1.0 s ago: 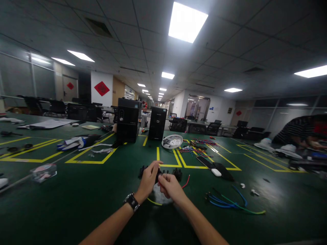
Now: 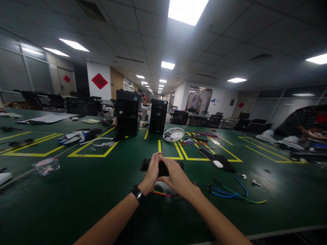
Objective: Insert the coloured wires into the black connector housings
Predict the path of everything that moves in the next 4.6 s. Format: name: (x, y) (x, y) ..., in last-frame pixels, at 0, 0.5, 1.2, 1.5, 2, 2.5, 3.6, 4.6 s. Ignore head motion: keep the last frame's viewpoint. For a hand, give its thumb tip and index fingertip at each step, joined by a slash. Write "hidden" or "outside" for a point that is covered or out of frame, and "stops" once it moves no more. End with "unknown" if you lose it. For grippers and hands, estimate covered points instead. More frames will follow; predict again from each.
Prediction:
black connector housing: (162, 168) (187, 166) (190, 167) (203, 166) stops
black connector housing: (146, 165) (146, 165) (146, 165) (174, 167) (164, 168) (153, 161) (156, 162) (156, 163)
green wire: (241, 197) (241, 197) (241, 197) (241, 197) (203, 178) (163, 158) (190, 178) (185, 178)
left hand: (158, 154)/(162, 154) (162, 173)/(158, 159) (162, 171)/(159, 159) (170, 169)/(169, 159) (167, 175)/(165, 162) (163, 169)/(158, 153) (162, 169)/(162, 154) (153, 156)/(157, 155)
right hand: (160, 176)/(160, 157) (185, 169)/(184, 160) (191, 158)/(190, 150) (211, 172)/(207, 168) (220, 173)/(218, 173) (163, 163)/(164, 166) (163, 168)/(165, 176) (158, 169)/(157, 180)

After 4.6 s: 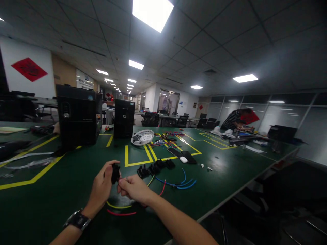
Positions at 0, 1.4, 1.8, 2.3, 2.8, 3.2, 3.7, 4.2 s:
black connector housing: (115, 173) (101, 174) (108, 186) (104, 186) (99, 176) stops
black connector housing: (143, 172) (143, 172) (143, 172) (143, 172) (142, 171) (142, 169) (129, 166) (134, 169)
green wire: (151, 180) (149, 182) (149, 177) (145, 182) (134, 199) stops
blue wire: (184, 178) (184, 178) (184, 178) (184, 178) (184, 178) (184, 178) (165, 176) (157, 173)
left hand: (112, 165)/(120, 163) (94, 165)/(98, 162) (105, 172)/(110, 171) (106, 170)/(106, 168) (89, 170)/(95, 164) (145, 172)/(141, 166) (135, 171)/(128, 159) (134, 171)/(131, 158)
right hand: (119, 179)/(119, 191) (113, 195)/(114, 196) (123, 185)/(121, 189) (116, 203)/(114, 203) (146, 171)/(147, 173) (156, 173)/(156, 173) (143, 171)/(142, 174) (138, 173)/(141, 179)

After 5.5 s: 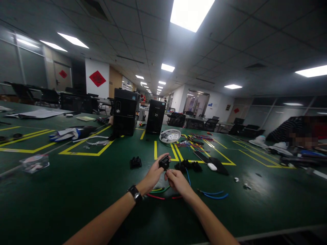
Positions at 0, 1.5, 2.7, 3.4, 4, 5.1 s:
black connector housing: (164, 163) (137, 154) (149, 162) (151, 161) hidden hidden
black connector housing: (180, 167) (180, 167) hidden (178, 163) (154, 161) (152, 158)
blue wire: (188, 176) (189, 175) (167, 204) stops
left hand: (166, 170)/(168, 154) (131, 149)/(130, 146) (137, 155)/(140, 151) (149, 162)/(150, 154) (151, 154)/(158, 154) (145, 149)/(153, 149)
right hand: (166, 169)/(166, 179) (167, 168)/(165, 179) (160, 160)/(160, 153) (176, 163)/(174, 159) (183, 164)/(178, 159) (154, 164)/(158, 166)

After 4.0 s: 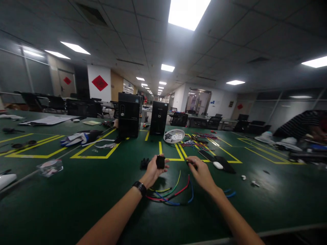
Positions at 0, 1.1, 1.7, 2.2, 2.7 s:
blue wire: (228, 191) hidden hidden hidden (172, 181)
left hand: (157, 155)/(164, 155) (152, 151)/(159, 151) (158, 153)/(163, 151) (158, 154)/(163, 151) (161, 156)/(166, 152)
right hand: (189, 164)/(184, 159) (162, 165)/(165, 166) (164, 166)/(167, 169) stops

